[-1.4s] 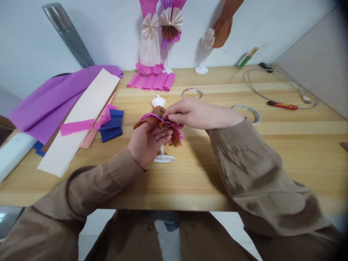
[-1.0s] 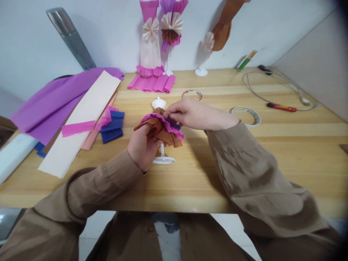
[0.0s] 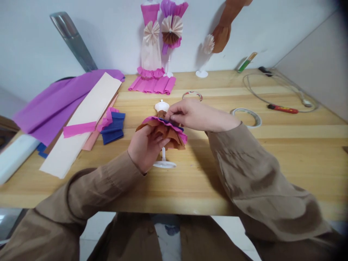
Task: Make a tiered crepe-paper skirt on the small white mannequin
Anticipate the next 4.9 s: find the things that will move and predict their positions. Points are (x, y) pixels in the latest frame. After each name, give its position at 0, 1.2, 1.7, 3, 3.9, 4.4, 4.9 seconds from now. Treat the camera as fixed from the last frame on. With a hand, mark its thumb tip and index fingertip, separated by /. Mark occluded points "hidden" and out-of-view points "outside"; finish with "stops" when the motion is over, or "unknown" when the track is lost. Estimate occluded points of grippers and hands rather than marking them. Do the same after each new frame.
left hand: (157, 124)/(160, 124) (162, 121)/(168, 121) (161, 125)/(169, 122) (157, 141)/(162, 142) (167, 128)/(164, 122) (162, 121)/(162, 120) (160, 125)/(160, 123)
right hand: (173, 119)/(171, 127) (172, 141)/(169, 129) (180, 122)/(169, 128) (171, 127)/(174, 130) (169, 125)/(173, 128) (168, 127)/(168, 127) (171, 123)/(165, 125)

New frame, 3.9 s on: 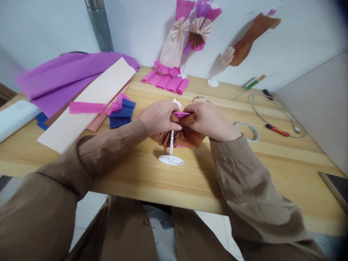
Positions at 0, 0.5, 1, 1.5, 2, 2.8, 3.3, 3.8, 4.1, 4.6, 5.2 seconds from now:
small white mannequin with brown, blue and pink tiered skirt: (174, 125) (174, 124) (175, 124) (175, 124) (174, 124) (175, 124) (182, 114) (168, 96) (165, 81) (172, 85) (177, 84)
left hand: (178, 124)/(176, 118) (174, 116)/(174, 115) (172, 119)/(172, 117) (170, 115)/(171, 118) (173, 117)/(174, 113) (161, 129)/(172, 126) (161, 103)/(155, 106) (181, 72)/(181, 78) (181, 64)/(179, 63) (188, 74)/(184, 71) (193, 78)/(186, 77)
right hand: (180, 121)/(184, 125) (180, 123)/(179, 123) (183, 120)/(175, 120) (176, 123)/(182, 124) (180, 116)/(179, 119) (188, 154)/(186, 153) (177, 156)/(171, 149) (177, 147)/(167, 142) (186, 144)/(182, 150) (176, 125)/(179, 132) (160, 141)/(151, 133)

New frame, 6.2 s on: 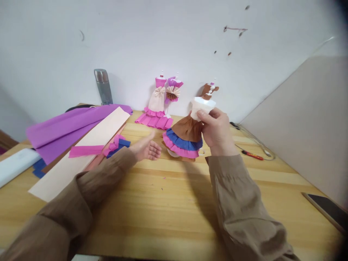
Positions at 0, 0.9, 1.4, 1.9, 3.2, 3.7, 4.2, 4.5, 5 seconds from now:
left hand: (157, 126)/(159, 147) (161, 136)/(162, 139) (157, 134)/(162, 137) (171, 144)/(168, 140) (184, 159)/(178, 159) (173, 155)/(169, 150) (180, 152)/(178, 146) (182, 146)/(178, 134) (182, 141)/(177, 131)
right hand: (196, 112)/(198, 107) (194, 113)/(196, 110) (195, 112)/(199, 114) (197, 110)/(199, 110) (195, 110)/(197, 110) (194, 108)/(195, 112) (187, 112)/(190, 113) (189, 110)/(193, 109) (191, 110)/(194, 114)

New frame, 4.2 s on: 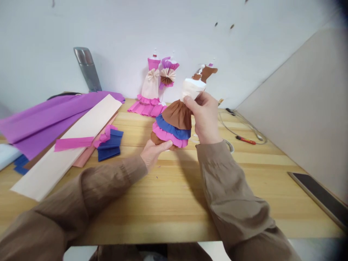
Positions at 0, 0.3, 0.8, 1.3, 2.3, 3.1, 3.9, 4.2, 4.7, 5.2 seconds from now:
small white mannequin with brown, blue and pink tiered skirt: (181, 113) (180, 113) (181, 112) (178, 112) (177, 112) (173, 110) (173, 112) stops
left hand: (174, 140)/(173, 134) (176, 134)/(173, 121) (177, 128)/(172, 118) (175, 124)/(171, 113) (164, 127)/(165, 122) (167, 126)/(168, 123) (166, 127)/(167, 121) (165, 127)/(166, 122) (164, 127)/(163, 124) (163, 127)/(162, 128)
right hand: (183, 96)/(186, 97) (184, 94)/(188, 93) (187, 94)/(190, 99) (183, 96)/(186, 97) (182, 98)/(182, 96) (181, 125)/(175, 120) (182, 131)/(183, 126) (184, 130)/(184, 132) (186, 123)/(187, 126) (185, 124)/(179, 127)

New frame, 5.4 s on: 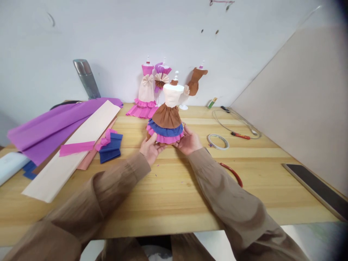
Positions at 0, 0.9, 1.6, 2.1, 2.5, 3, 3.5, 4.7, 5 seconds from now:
small white mannequin with brown, blue and pink tiered skirt: (169, 115) (170, 114) (168, 112) (168, 111) (168, 112) (170, 114) (170, 114) (188, 109) (200, 105)
left hand: (159, 131)/(157, 133) (162, 141)/(162, 142) (159, 139)/(157, 140) (161, 138)/(161, 140) (165, 139)/(159, 142) (165, 138)/(158, 143) (164, 139)/(158, 142) (172, 141)/(166, 145) (169, 134)/(167, 140)
right hand: (182, 125)/(178, 128) (179, 141)/(179, 141) (175, 140)/(177, 142) (173, 140)/(176, 143) (171, 142)/(177, 144) (162, 148)/(164, 152) (185, 115)/(189, 111) (191, 99)/(194, 96) (210, 96)/(207, 94)

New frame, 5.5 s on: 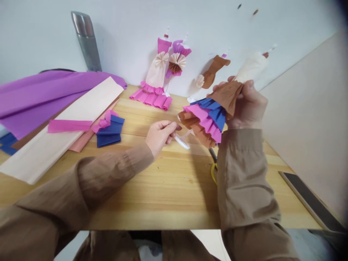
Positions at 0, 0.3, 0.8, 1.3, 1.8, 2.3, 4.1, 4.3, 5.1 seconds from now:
small white mannequin with brown, blue and pink tiered skirt: (227, 96) (229, 97) (225, 94) (213, 93) (209, 96) (202, 99) (187, 106) (188, 104) (193, 103)
left hand: (178, 122)/(179, 131) (186, 126)/(185, 134) (179, 125)/(180, 133) (176, 120)/(178, 136) (174, 118)/(167, 131) (192, 130)/(179, 129) unknown
right hand: (247, 83)/(230, 82) (249, 83)/(234, 83) (249, 78)/(232, 77) (237, 79)/(229, 77) (219, 81)/(222, 82) (215, 82)/(216, 84) (194, 85)/(197, 89) (195, 86)/(198, 89) (202, 83)/(202, 91)

